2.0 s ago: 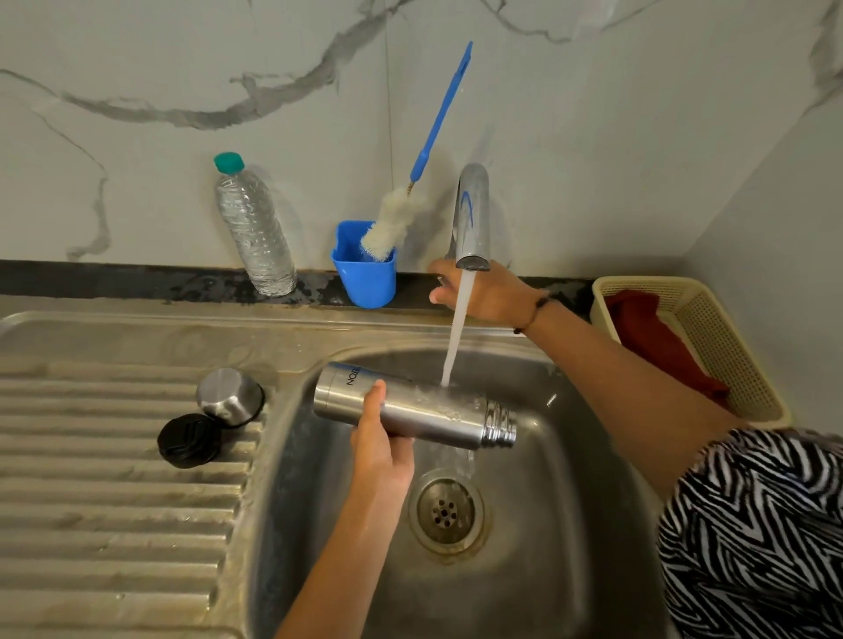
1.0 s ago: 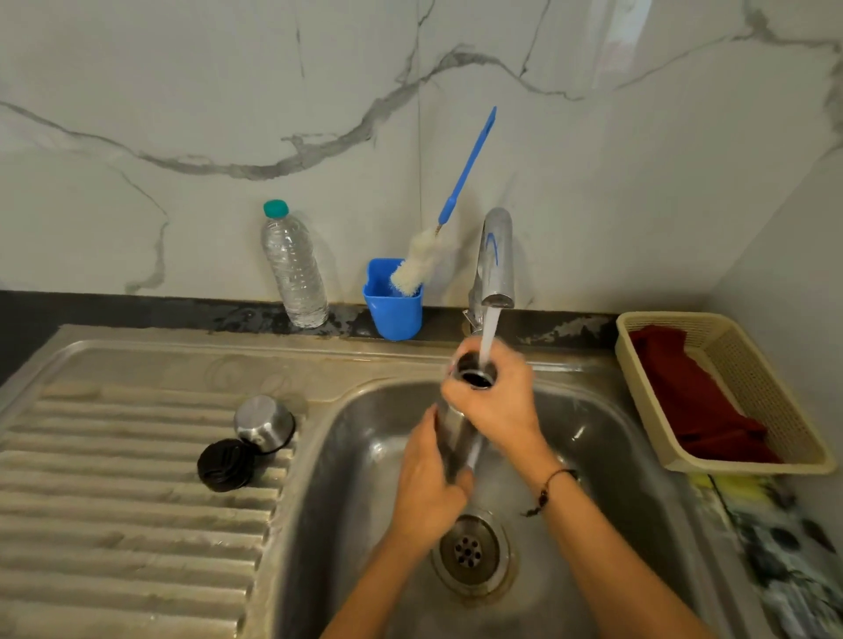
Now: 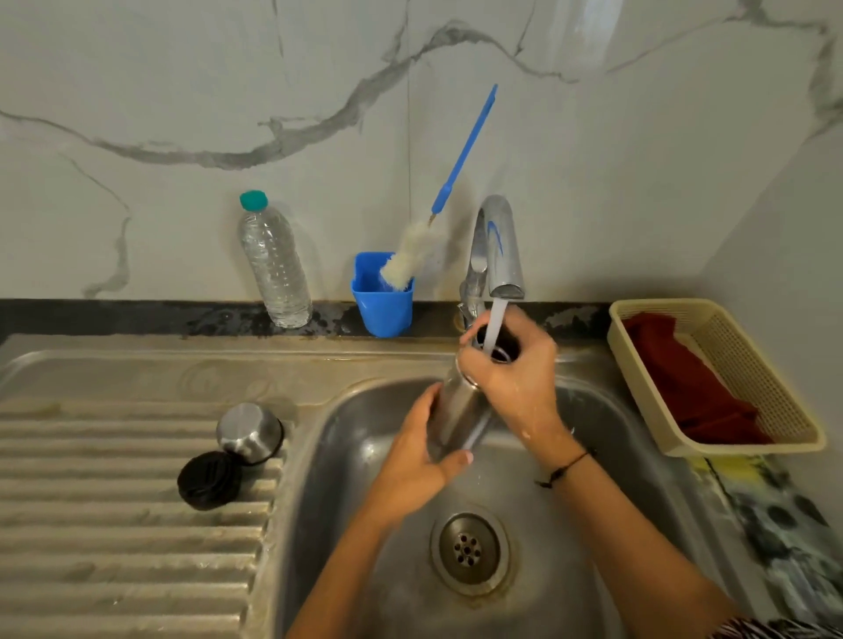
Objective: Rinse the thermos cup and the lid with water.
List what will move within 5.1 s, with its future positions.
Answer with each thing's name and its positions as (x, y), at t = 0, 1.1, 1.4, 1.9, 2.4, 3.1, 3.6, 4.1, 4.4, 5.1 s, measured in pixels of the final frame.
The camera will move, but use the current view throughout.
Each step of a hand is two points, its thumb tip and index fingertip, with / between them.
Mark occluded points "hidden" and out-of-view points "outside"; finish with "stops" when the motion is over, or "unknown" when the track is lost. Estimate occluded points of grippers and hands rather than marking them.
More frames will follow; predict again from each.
stainless steel thermos: (468, 399) (453, 470) (439, 442) (447, 458) (460, 495) (450, 496) (462, 443) (464, 474) (456, 411) (485, 395)
left hand: (471, 452)/(443, 380) (487, 475)/(451, 407) (481, 446)/(450, 420) (522, 431)/(475, 424) (478, 415)/(476, 435) (487, 437)/(464, 423) (503, 453)/(451, 409) (502, 453)/(485, 414) (501, 418)/(455, 376) (465, 332)/(495, 365)
right hand: (461, 360)/(465, 348) (486, 370)/(489, 370) (499, 414)/(485, 429) (497, 374)/(489, 385) (444, 355)/(443, 364) (440, 369)/(453, 364) (457, 379)/(475, 366) (442, 364)/(445, 356) (458, 333)/(467, 330) (503, 331)/(502, 322)

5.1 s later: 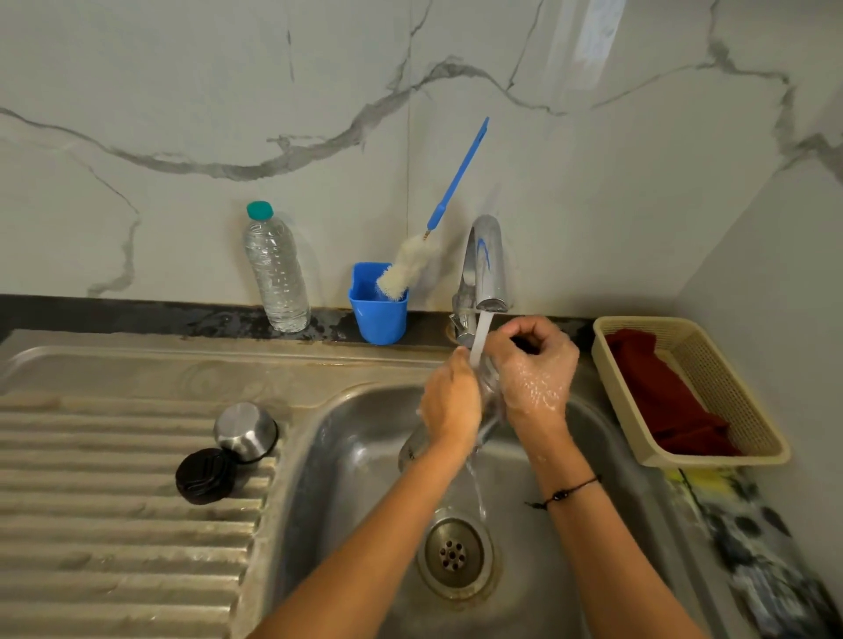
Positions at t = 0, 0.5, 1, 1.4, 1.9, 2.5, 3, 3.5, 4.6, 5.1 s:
stainless steel thermos: (472, 402) (483, 398) (482, 410) (474, 418) (471, 423) (483, 422) (474, 429) (469, 432) (470, 425) (489, 382)
left hand: (455, 341)/(482, 374) (466, 376)/(489, 379) (480, 381)/(505, 381) (461, 375)/(490, 385) (472, 396)/(445, 354) (493, 369)/(444, 327) (479, 331)/(437, 294) (478, 318)/(458, 297) (498, 318)/(445, 287) (524, 444)/(481, 367)
right hand: (491, 342)/(489, 333) (491, 356)/(493, 347) (478, 369)/(475, 368) (496, 383)/(496, 369) (464, 446)/(477, 384) (509, 378)/(465, 395) (498, 379)/(459, 400) (493, 405)/(463, 411) (495, 400)/(502, 355) (513, 346)/(469, 353)

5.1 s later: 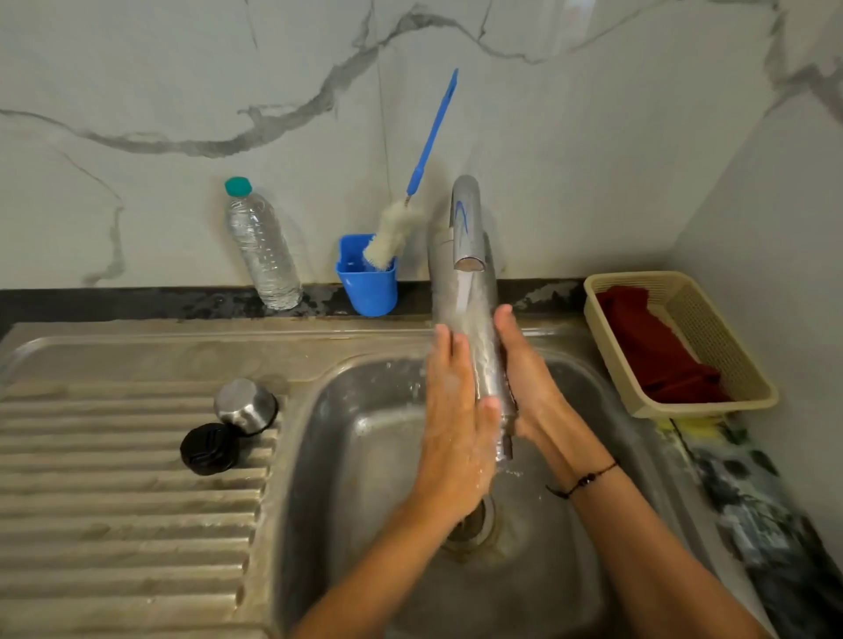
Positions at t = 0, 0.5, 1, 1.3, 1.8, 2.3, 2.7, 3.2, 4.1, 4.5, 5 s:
stainless steel thermos: (474, 343) (474, 352) (466, 385) (461, 373) (459, 375) (472, 362) (466, 399) (464, 372) (478, 388) (448, 381) (489, 379)
left hand: (505, 397)/(464, 327) (498, 360)/(460, 302) (455, 299)/(434, 266) (458, 309)/(437, 261) (488, 301)/(434, 257) (498, 407)/(467, 346) (473, 308)/(441, 263) (504, 329)/(456, 316) (496, 307)/(479, 307) (436, 291)/(440, 310) (489, 330)/(480, 300)
right hand: (497, 306)/(456, 316) (494, 309)/(468, 292) (476, 331)/(447, 339) (479, 319)/(450, 308) (476, 339)/(485, 300) (485, 320)/(464, 308) (481, 337)/(478, 308) (482, 366)/(493, 314) (451, 436)/(503, 336) (424, 419)/(453, 329) (448, 370)/(487, 315)

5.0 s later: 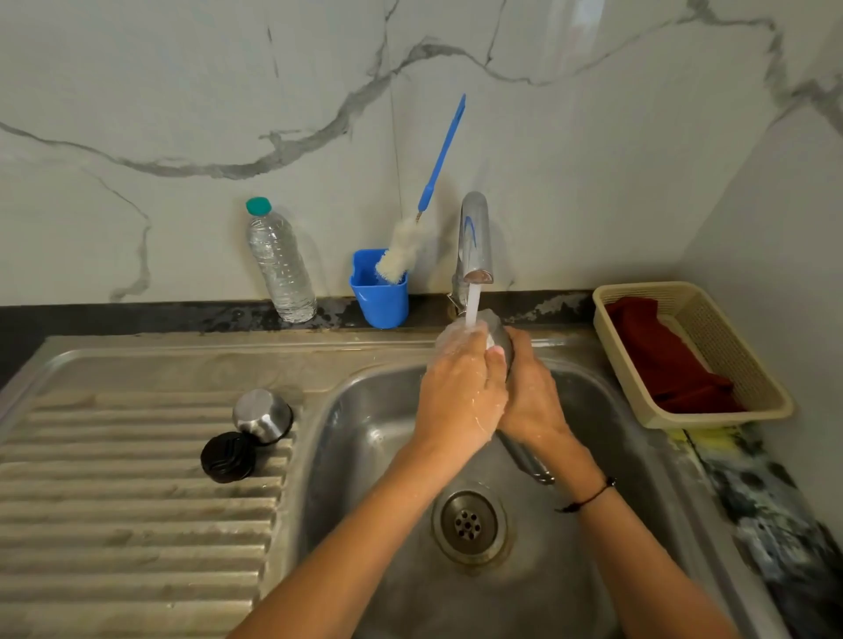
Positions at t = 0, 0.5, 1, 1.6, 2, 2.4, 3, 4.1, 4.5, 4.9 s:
stainless steel thermos: (498, 389) (484, 389) (480, 393) (521, 344) (575, 336) (538, 343) (475, 411) (487, 476) (470, 427) (374, 433)
left hand: (497, 340)/(488, 311) (490, 289)/(495, 303) (468, 312)/(466, 314) (432, 379)/(459, 399) (465, 350)/(480, 385) (425, 330)/(438, 336) (473, 311)/(482, 334) (464, 519)/(469, 428) (470, 480)/(449, 408) (387, 476)/(352, 415)
right hand: (458, 380)/(496, 326) (461, 427)/(495, 347) (441, 426)/(477, 345) (507, 326)/(560, 300) (579, 329)/(607, 292) (557, 312)/(585, 329) (512, 442)/(520, 421) (484, 415)/(453, 445) (495, 437)/(479, 482) (387, 503)/(380, 425)

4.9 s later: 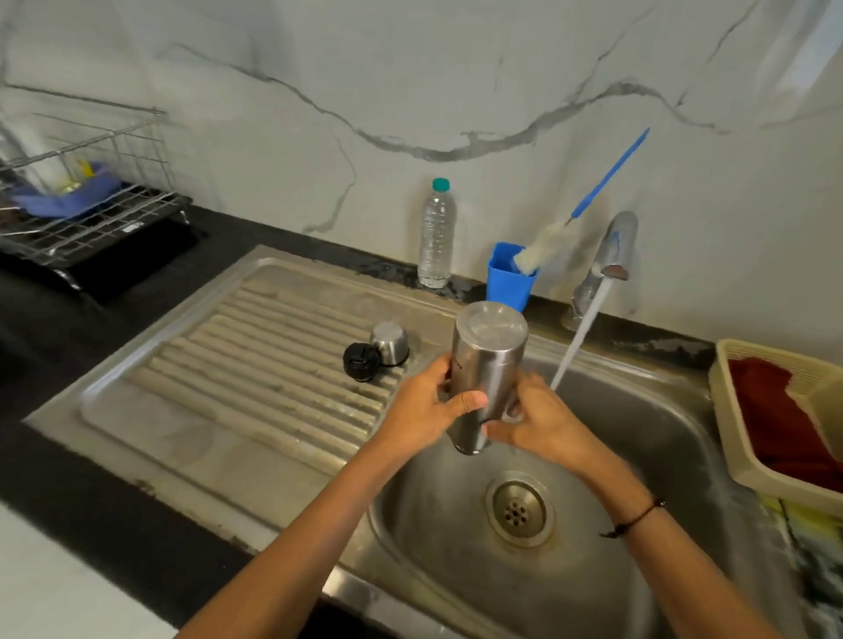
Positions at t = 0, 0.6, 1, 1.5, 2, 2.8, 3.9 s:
stainless steel thermos: (482, 375) (341, 309) (224, 295) (215, 305) (218, 320) stops
black thermos lid: (361, 361) (361, 361) (361, 361) (361, 361) (361, 361) (476, 377) (539, 385)
left hand: (496, 394)/(472, 354) (319, 324)/(323, 299) (193, 300)/(203, 283) (186, 307)/(195, 290) (182, 351)/(184, 349) (450, 364)/(458, 373) (531, 361)/(551, 374)
right hand: (477, 429)/(486, 373) (334, 363)/(345, 308) (225, 343)/(240, 295) (220, 345)/(231, 301) (274, 322)/(273, 284) (466, 388)/(478, 353) (567, 361)/(562, 372)

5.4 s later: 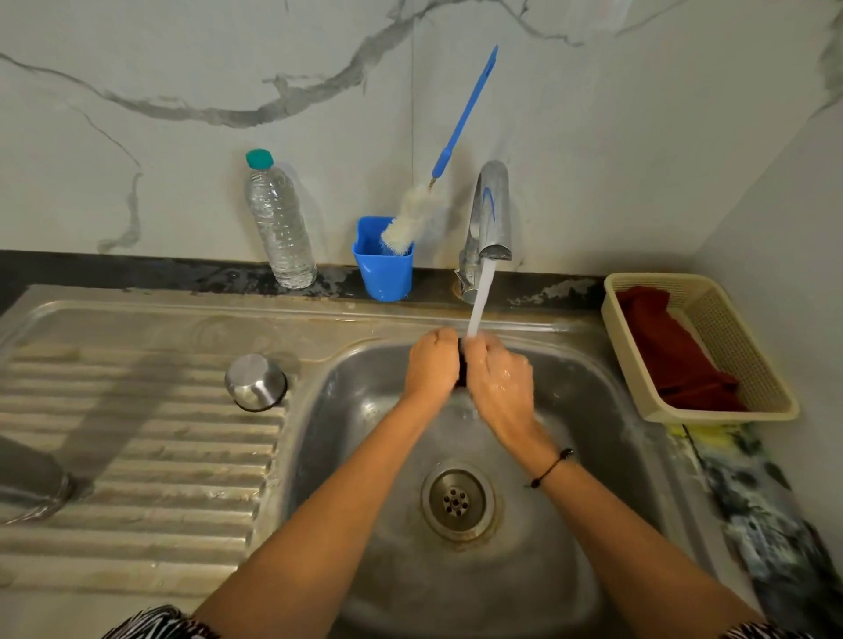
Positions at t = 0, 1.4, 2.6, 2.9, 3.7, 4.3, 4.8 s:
black thermos lid: (462, 364) (462, 365) (482, 358) (478, 355) (484, 343) (489, 349) (466, 334)
left hand: (448, 334)/(467, 350) (439, 332)/(457, 360) (471, 337)/(476, 336) (475, 341)/(463, 323) (469, 308)/(465, 330) (466, 299)/(480, 328) (452, 325)/(467, 340)
right hand: (472, 336)/(463, 352) (470, 348)/(457, 362) (489, 325)/(477, 343) (487, 332)/(468, 356) (487, 318)/(466, 336) (509, 323)/(487, 345) (480, 314)/(467, 332)

